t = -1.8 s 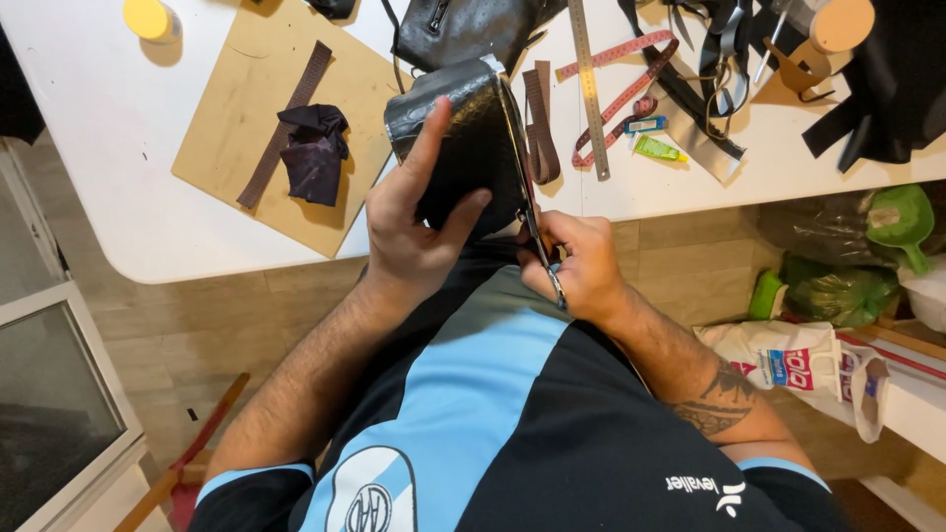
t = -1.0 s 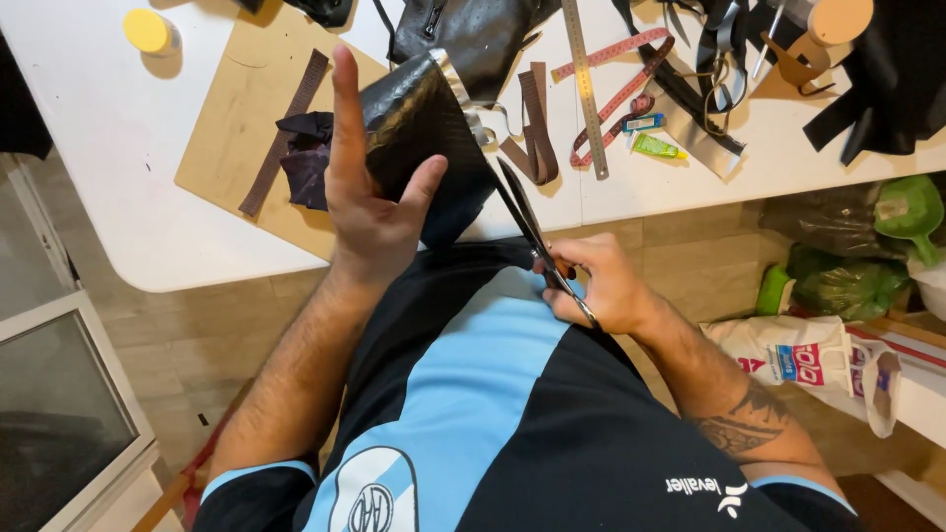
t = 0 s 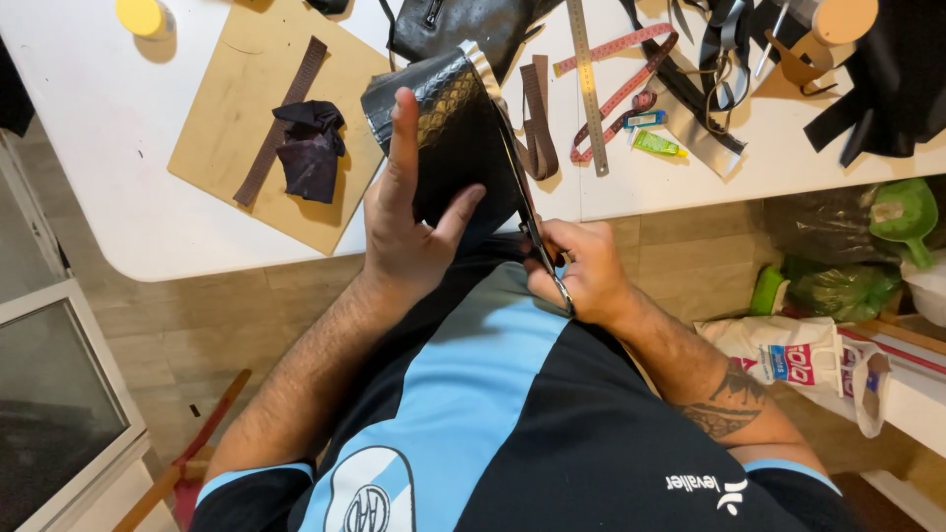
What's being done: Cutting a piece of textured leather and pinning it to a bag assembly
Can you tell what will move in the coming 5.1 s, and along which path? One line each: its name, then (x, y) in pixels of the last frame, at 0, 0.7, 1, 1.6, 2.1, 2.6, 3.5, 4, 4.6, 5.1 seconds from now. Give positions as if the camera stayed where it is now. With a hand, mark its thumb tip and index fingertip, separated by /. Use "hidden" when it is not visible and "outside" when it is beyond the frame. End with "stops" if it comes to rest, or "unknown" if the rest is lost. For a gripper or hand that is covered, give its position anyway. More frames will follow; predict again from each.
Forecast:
black leather zippered gusset loop: (446, 130) (451, 149) (441, 127) (457, 143) (464, 138) (469, 145) (442, 126) (460, 136) (459, 131) (453, 140)
metal scissors: (532, 225) (527, 204) (539, 222) (534, 224) (538, 217) (539, 222) (539, 229) (542, 226) (540, 218) (522, 209)
left hand: (480, 183)/(398, 110) (416, 86)/(392, 21) (450, 131)/(342, 15) (477, 184)/(405, 92) (491, 189)/(420, 103) (492, 192)/(422, 104) (460, 150)/(354, 55) (481, 176)/(397, 94) (484, 173)/(393, 89) (407, 102)/(420, 55)
right hand: (534, 264)/(528, 253) (529, 246)/(529, 234) (550, 270)/(543, 261) (538, 263)/(539, 251) (541, 255)/(532, 240) (549, 259)/(535, 245) (549, 272)/(543, 261) (546, 260)/(533, 246) stops

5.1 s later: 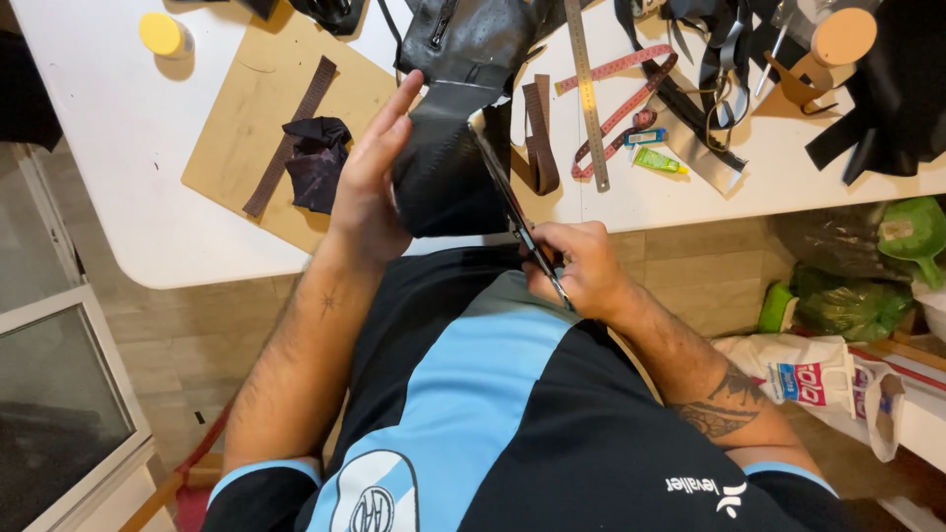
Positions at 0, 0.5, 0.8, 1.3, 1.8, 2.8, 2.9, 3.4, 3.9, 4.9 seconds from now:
black leather zippered gusset loop: (451, 155) (437, 156) (450, 165) (449, 170) (452, 176) (429, 105) (433, 103) (438, 98) (437, 91) (439, 111)
metal scissors: (519, 222) (529, 252) (530, 250) (529, 252) (526, 248) (507, 212) (508, 205) (511, 197) (506, 196) (503, 201)
left hand: (406, 120)/(421, 75) (465, 187)/(396, 93) (471, 197)/(419, 116) (475, 201)/(418, 124) (463, 196)/(402, 115) (459, 172)/(402, 112) (461, 168)/(408, 111) (469, 164)/(426, 109) (447, 135)/(453, 127) (462, 164)/(431, 123)
right hand: (530, 266)/(527, 254) (534, 295)/(531, 281) (536, 289)/(543, 276) (533, 282)/(525, 268) (526, 277)/(524, 272) (498, 238)/(502, 226) (501, 229)/(504, 219) (504, 217)/(507, 215) (500, 216)/(502, 214) (493, 227)/(495, 222)

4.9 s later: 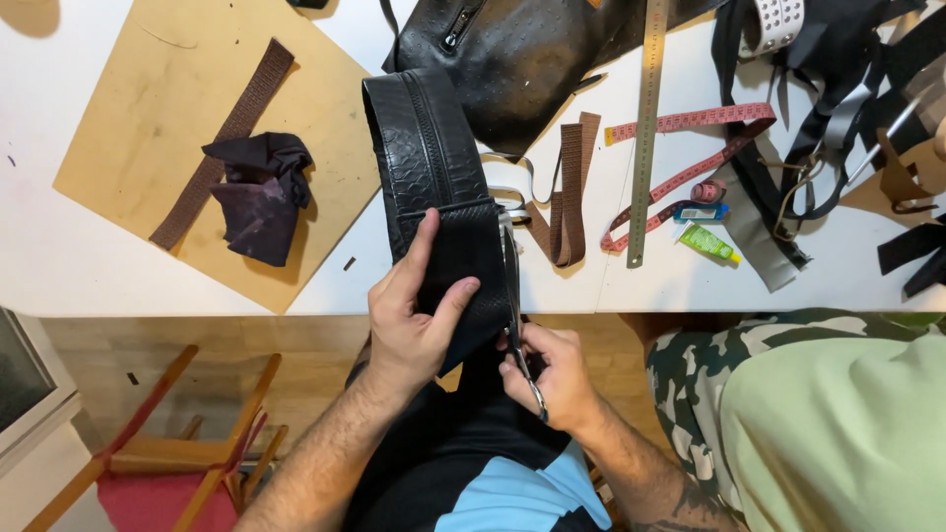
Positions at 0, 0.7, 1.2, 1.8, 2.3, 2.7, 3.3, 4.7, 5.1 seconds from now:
black leather zippered gusset loop: (440, 199) (441, 214) (434, 219) (441, 226) (439, 235) (382, 277) (333, 275) (342, 298) (407, 302)
metal scissors: (514, 325) (514, 325) (512, 322) (515, 312) (511, 312) (619, 246) (645, 214) stops
left hand: (466, 282)/(426, 220) (467, 297)/(432, 238) (464, 305)/(424, 245) (473, 312)/(437, 251) (470, 324)/(436, 262) (398, 348)/(350, 282) (266, 312)/(250, 269) (278, 369)/(289, 355) (324, 408)/(314, 401)
right hand: (495, 364)/(498, 354) (494, 368)/(496, 355) (493, 364)/(498, 354) (493, 353)/(501, 341) (495, 349)/(503, 344) (570, 284)/(604, 267) (606, 265)/(669, 230) (408, 199)/(403, 201) (447, 310)/(429, 288)

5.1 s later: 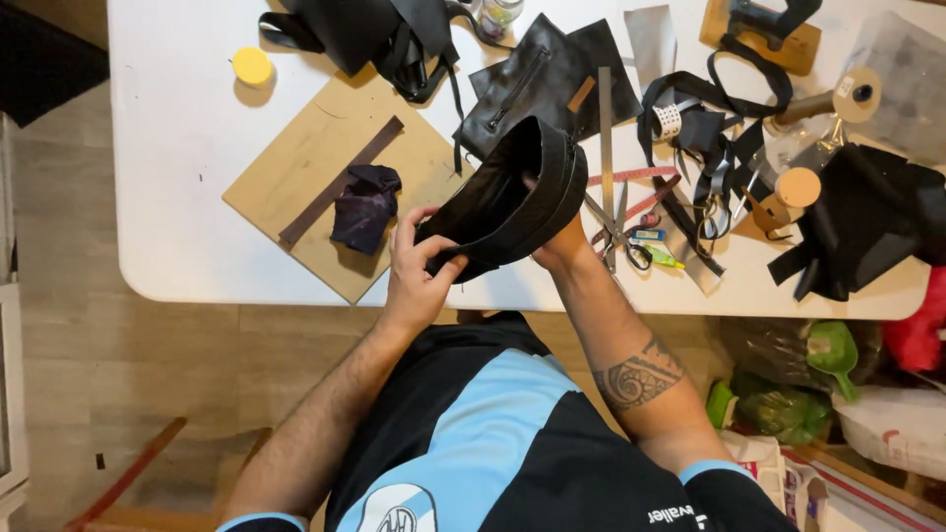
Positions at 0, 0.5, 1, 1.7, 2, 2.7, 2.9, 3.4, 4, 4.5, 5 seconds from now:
black leather zippered gusset loop: (510, 199) (537, 208) (534, 203) (464, 191) (468, 189) (463, 194) (489, 215) (504, 265) (503, 278) (506, 280) (500, 272)
left hand: (462, 257)/(456, 255) (497, 259)/(485, 235) (524, 277)/(475, 207) (480, 277)/(467, 241) (479, 276)/(464, 248) (479, 283)/(460, 250) (435, 263)/(383, 172) (469, 266)/(464, 190) (467, 251)/(461, 234) (463, 256)/(462, 230) (430, 250)/(430, 220)
right hand: (523, 217)/(514, 205) (542, 284)/(543, 230) (533, 255)/(549, 224) (508, 278)/(520, 267) (518, 276)/(525, 266) (519, 274)/(526, 268) (535, 277)/(543, 270) (562, 300)/(565, 294) (558, 297)/(562, 289) (559, 295)/(563, 290) (573, 298)/(580, 291)

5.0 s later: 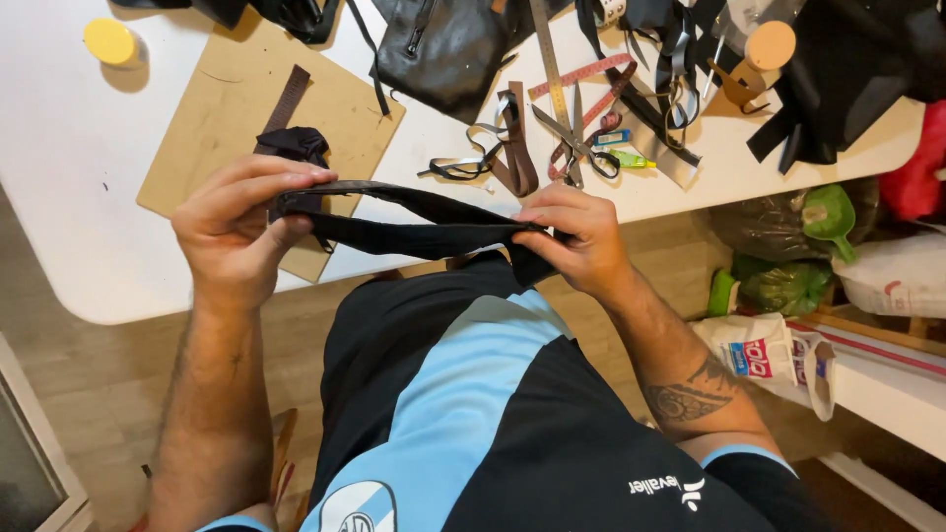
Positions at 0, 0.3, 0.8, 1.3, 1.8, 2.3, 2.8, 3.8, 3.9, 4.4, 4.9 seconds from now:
black leather zippered gusset loop: (414, 222) (413, 229) (415, 226) (439, 221) (457, 231) (444, 225) (448, 252) (452, 221) (450, 220) (450, 241) (434, 256)
crumpled dark purple cloth: (293, 148) (293, 148) (293, 148) (293, 148) (293, 148) (293, 148) (293, 148) (298, 158) (307, 154) (152, 82) (163, 101)
brown textured leather strip: (285, 103) (285, 103) (285, 103) (285, 103) (285, 103) (285, 103) (285, 103) (285, 103) (285, 103) (285, 103) (273, 145)
left hand: (316, 216)/(309, 181) (308, 215)/(302, 191) (317, 211)/(317, 193) (361, 215)/(359, 205) (402, 248)/(401, 237) (457, 287)/(459, 284) (335, 272)/(327, 241) (330, 199)/(294, 143) (337, 208)/(317, 148) (221, 152)/(181, 95) (276, 192)/(274, 179)
right hand: (509, 231)/(516, 221) (514, 232)/(517, 219) (518, 218)/(524, 211) (514, 206)/(521, 193) (502, 212)/(504, 202) (449, 282)/(438, 254) (465, 263)/(463, 210) (472, 230)/(492, 181) (470, 234)/(491, 180) (465, 262)/(486, 207) (444, 293)/(479, 216)

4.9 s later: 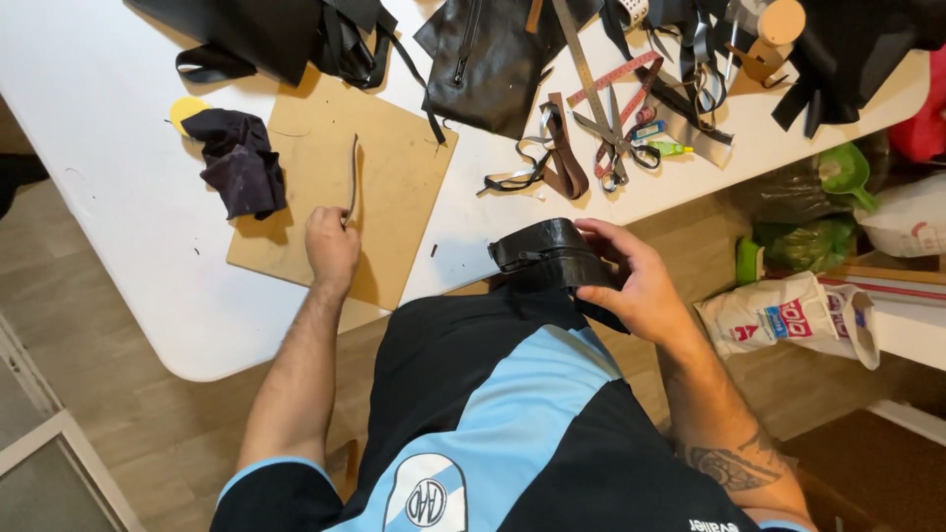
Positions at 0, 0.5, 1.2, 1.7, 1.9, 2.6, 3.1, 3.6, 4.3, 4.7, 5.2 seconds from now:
black leather zippered gusset loop: (550, 262) (518, 239) (506, 289) (498, 270) (504, 258) (535, 290) (603, 241) (646, 211) (513, 287) (486, 262) (460, 219)
brown textured leather strip: (353, 185) (451, 229) (446, 298) (430, 282) (443, 266) (344, 181) (323, 211) stops
black leather panel with zipper and brown tag: (488, 59) (488, 59) (488, 59) (488, 59) (488, 59) (488, 59) (498, 30) (512, 20) (407, 180) stops
left hand: (348, 228)/(346, 216) (506, 255)/(470, 203) (434, 271)/(455, 274) (436, 241)/(438, 255) (413, 239)/(429, 242) (362, 182)/(336, 136) (464, 89)/(432, 48) (470, 85)/(460, 77) (385, 214)/(388, 192) (463, 290)/(452, 262) (433, 262)/(423, 249)
right hand: (572, 293)/(583, 218) (549, 233)/(536, 212) (562, 252)/(550, 254) (558, 250)/(550, 251) (576, 217)/(569, 230) (591, 281)/(598, 296) (658, 243)/(665, 259) (699, 205)/(707, 223) (547, 261)/(568, 270) (491, 231)/(505, 241) (479, 215)/(477, 208)

